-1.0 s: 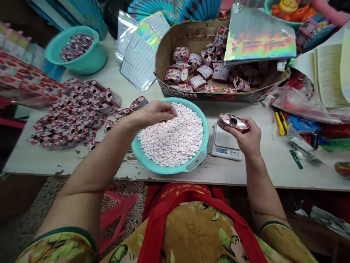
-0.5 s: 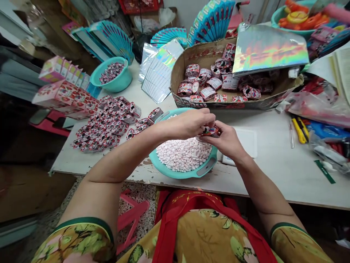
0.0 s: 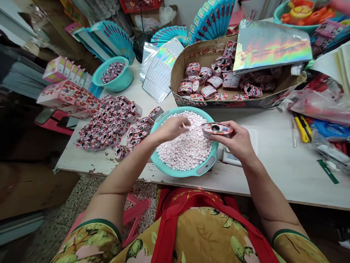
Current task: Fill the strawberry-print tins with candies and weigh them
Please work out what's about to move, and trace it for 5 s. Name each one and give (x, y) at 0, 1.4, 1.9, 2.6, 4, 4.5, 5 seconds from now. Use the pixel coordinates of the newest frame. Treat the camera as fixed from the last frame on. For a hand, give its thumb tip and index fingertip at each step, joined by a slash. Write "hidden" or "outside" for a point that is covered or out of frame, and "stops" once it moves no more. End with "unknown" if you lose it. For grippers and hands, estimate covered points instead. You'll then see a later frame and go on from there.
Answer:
strawberry-print tin: (217, 130) (252, 134) (245, 133) stops
strawberry-print tin: hidden hidden hidden (219, 64) hidden (187, 126) (189, 125)
left hand: (190, 130)/(192, 128) (197, 147)/(197, 133) (186, 131)/(185, 131) (169, 113)/(173, 116) (171, 97)/(172, 111) (174, 93)/(175, 104) (178, 89)/(181, 99)
right hand: (208, 136)/(215, 126) (244, 137)/(254, 134) (216, 97)/(226, 92) (216, 79)/(220, 62) unknown

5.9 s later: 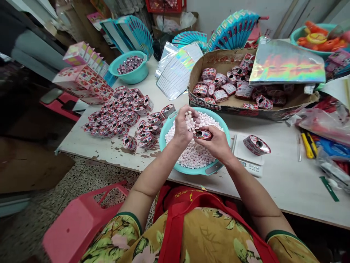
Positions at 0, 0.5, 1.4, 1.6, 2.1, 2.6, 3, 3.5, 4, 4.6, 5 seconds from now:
strawberry-print tin: (256, 145) (256, 145) (261, 143) (261, 141) (261, 141) (261, 141) (261, 141) (261, 141) (261, 141) (260, 145) (246, 122)
strawberry-print tin: (203, 134) (206, 133) (248, 125) (233, 131) (255, 140) (252, 147) (234, 138) (209, 139) (225, 136) (296, 165) (257, 146)
left hand: (187, 99)/(191, 113) (186, 92)/(190, 112) (239, 122)/(239, 123) (223, 130)/(224, 130) (202, 109)/(199, 118) (221, 125)/(211, 127) (213, 104)/(207, 118) (201, 111)/(209, 125) (205, 117)/(201, 125) (254, 145)/(255, 144) (235, 122)/(237, 123)
right hand: (197, 138)/(198, 130) (196, 137)/(200, 127) (257, 144)/(264, 140) (249, 142)/(268, 131) (254, 143)/(258, 134) (247, 154)/(252, 143) (229, 144)/(235, 133) (207, 132)/(209, 135) (226, 141)/(227, 130) (292, 166)/(302, 164) (255, 148)/(263, 143)

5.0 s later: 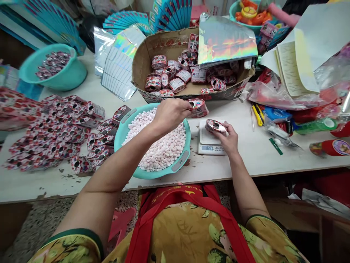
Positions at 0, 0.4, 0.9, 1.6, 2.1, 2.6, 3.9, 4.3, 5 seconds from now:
strawberry-print tin: (197, 108) (188, 123) (173, 126) (252, 141) (244, 148) (243, 148) (213, 135) (213, 135) (51, 114)
left hand: (188, 111)/(191, 111) (171, 115)/(172, 117) (160, 109)/(164, 119) (164, 109)/(162, 112) (218, 126)/(216, 128) (221, 125)/(219, 124) (96, 146)/(92, 148) (167, 127)/(167, 129) (45, 125)/(48, 130)
right hand: (215, 130)/(222, 124) (186, 127)/(191, 120) (176, 133)/(178, 121) (244, 147)/(250, 135) (238, 151)/(244, 144) (237, 150)/(243, 143) (244, 145)/(249, 142) (236, 145)/(240, 142) unknown

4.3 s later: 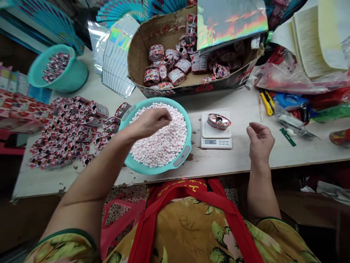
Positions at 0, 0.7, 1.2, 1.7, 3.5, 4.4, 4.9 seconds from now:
strawberry-print tin: (219, 121) (62, 129) (86, 160) (88, 159) hidden hidden hidden
bunch of strawberry-print tins: (107, 134) (107, 134) (107, 134) (104, 136) (46, 140) stops
left hand: (170, 121)/(170, 124) (60, 140)/(65, 144) (67, 162)/(70, 160) (123, 151)/(115, 146) (72, 169)/(73, 172) (159, 147)/(157, 136) (138, 174)/(155, 151)

